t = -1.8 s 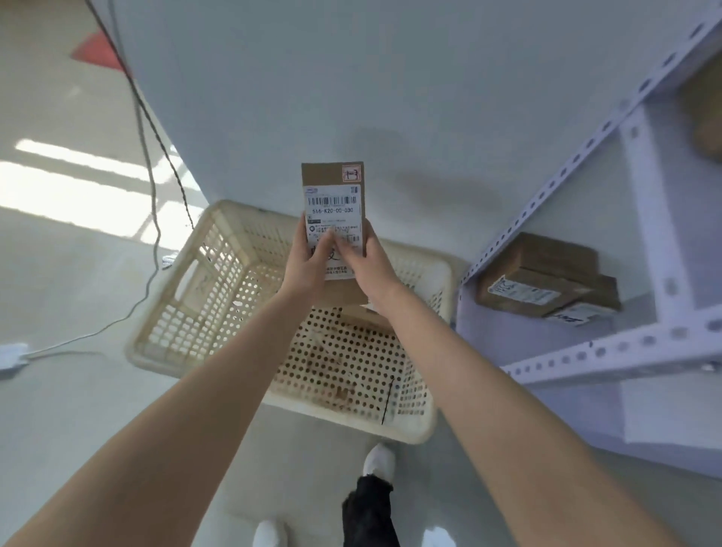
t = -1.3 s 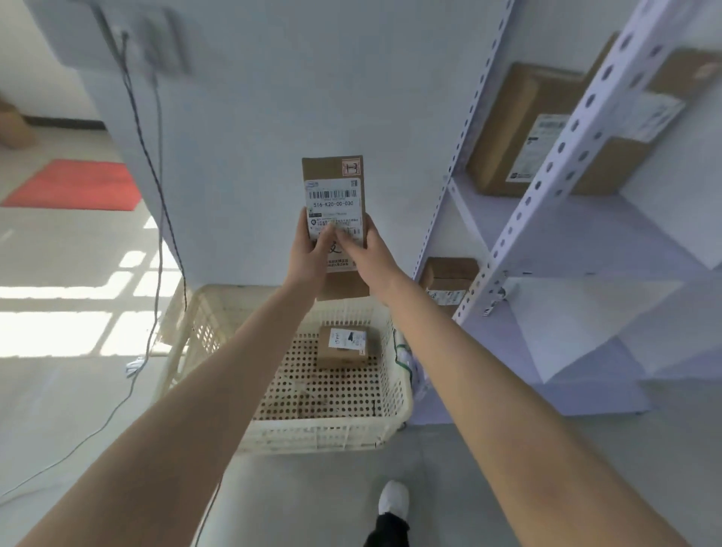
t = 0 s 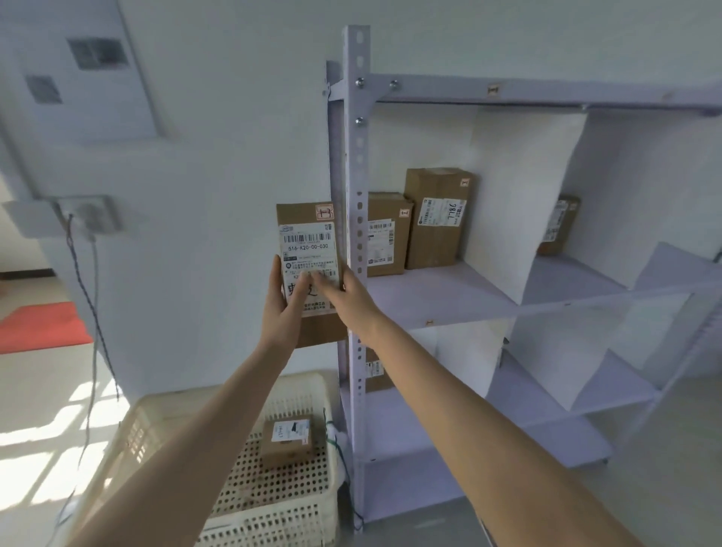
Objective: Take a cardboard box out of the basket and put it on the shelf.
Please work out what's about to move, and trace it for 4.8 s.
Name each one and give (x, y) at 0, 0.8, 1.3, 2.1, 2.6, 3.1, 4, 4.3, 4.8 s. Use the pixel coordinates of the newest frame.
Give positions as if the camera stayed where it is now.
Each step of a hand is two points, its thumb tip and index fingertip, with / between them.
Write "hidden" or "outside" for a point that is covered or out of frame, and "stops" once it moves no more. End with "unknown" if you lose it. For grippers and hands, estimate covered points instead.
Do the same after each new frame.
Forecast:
tall narrow cardboard box: (310, 274) (581, 268) (671, 241) outside outside (705, 218) (664, 237) (642, 229) (619, 221)
left hand: (309, 274)/(287, 252) (574, 265)/(564, 244) (664, 236)/(657, 224) outside outside (702, 221)/(675, 207) (655, 251)/(641, 240) (635, 242)/(619, 233) (610, 235)/(601, 225)
right hand: (312, 271)/(313, 259) (580, 268)/(572, 255) (673, 239)/(674, 233) outside outside (703, 225)/(688, 211) (664, 249)/(652, 240) (641, 242)/(631, 232) (617, 235)/(610, 222)

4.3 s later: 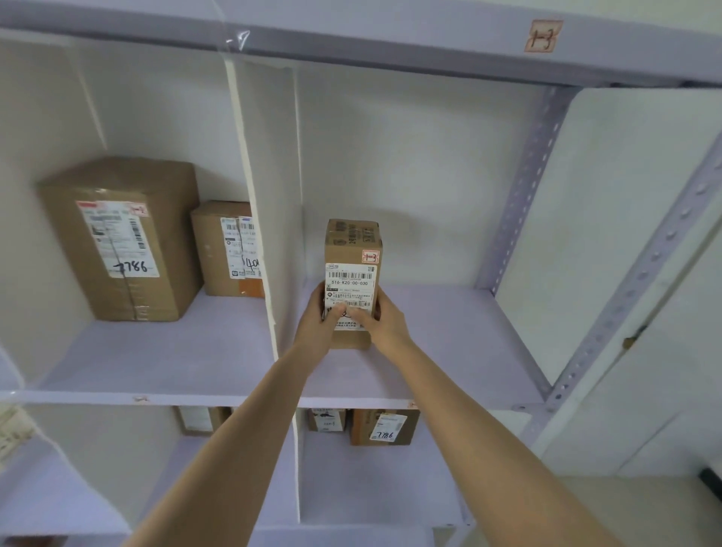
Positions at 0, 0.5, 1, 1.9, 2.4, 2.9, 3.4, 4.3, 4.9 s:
tall narrow cardboard box: (351, 285) (349, 263) (350, 249) (351, 248) (349, 250) (349, 250) (349, 250) hidden hidden
left hand: (342, 305)/(336, 283) (340, 284)/(338, 265) (339, 268)/(338, 252) (340, 266)/(312, 254) (355, 289)/(345, 276) (374, 401)/(348, 361) outside/(123, 526) outside outside
right hand: (347, 308)/(356, 286) (346, 286)/(354, 262) (348, 271)/(355, 253) (353, 267)/(386, 250) (379, 291)/(398, 276) (388, 374)/(408, 340) (222, 525)/(260, 450) outside outside

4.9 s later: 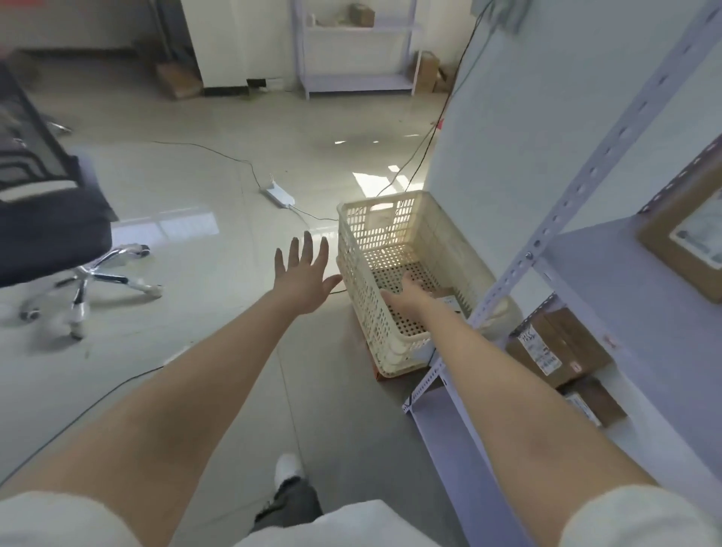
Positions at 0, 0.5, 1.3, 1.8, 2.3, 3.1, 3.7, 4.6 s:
wide cardboard box with scribbled label: (448, 306) (448, 306) (448, 306) (448, 306) (446, 311) (424, 311) (441, 279) (426, 203)
left hand: (340, 273)/(323, 238) (374, 195)/(369, 173) (439, 224)/(450, 212) (440, 278)/(454, 277) (444, 298)/(451, 293) (426, 309)/(423, 305) (442, 277)/(437, 277) (425, 189)/(433, 199)
right hand: (380, 292)/(407, 274) (415, 230)/(443, 235) (457, 255)/(467, 277) (444, 299)/(437, 313) (447, 307)/(434, 319) (429, 306)/(433, 321) (444, 276)/(448, 288) (421, 196)/(438, 210)

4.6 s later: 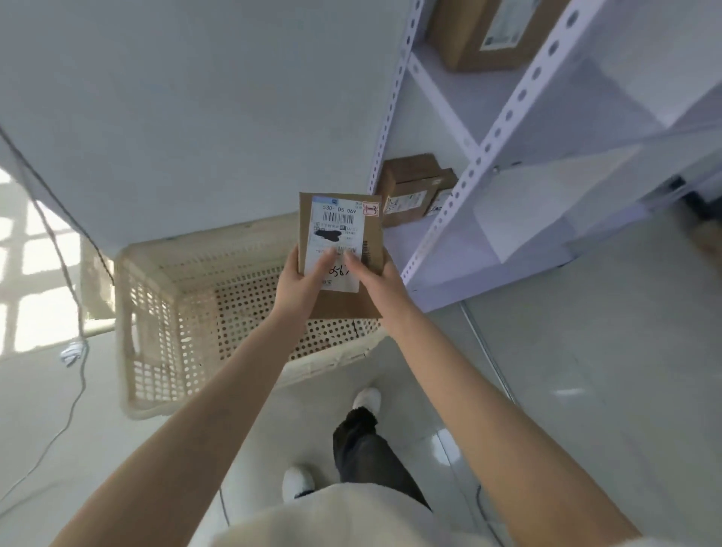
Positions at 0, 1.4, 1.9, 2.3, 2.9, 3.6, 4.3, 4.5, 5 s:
wide cardboard box with scribbled label: (341, 255) outside outside outside outside outside outside outside outside
left hand: (335, 249)/(323, 243) outside outside outside outside outside outside outside outside
right hand: (342, 258)/(350, 242) outside outside outside outside outside outside outside outside

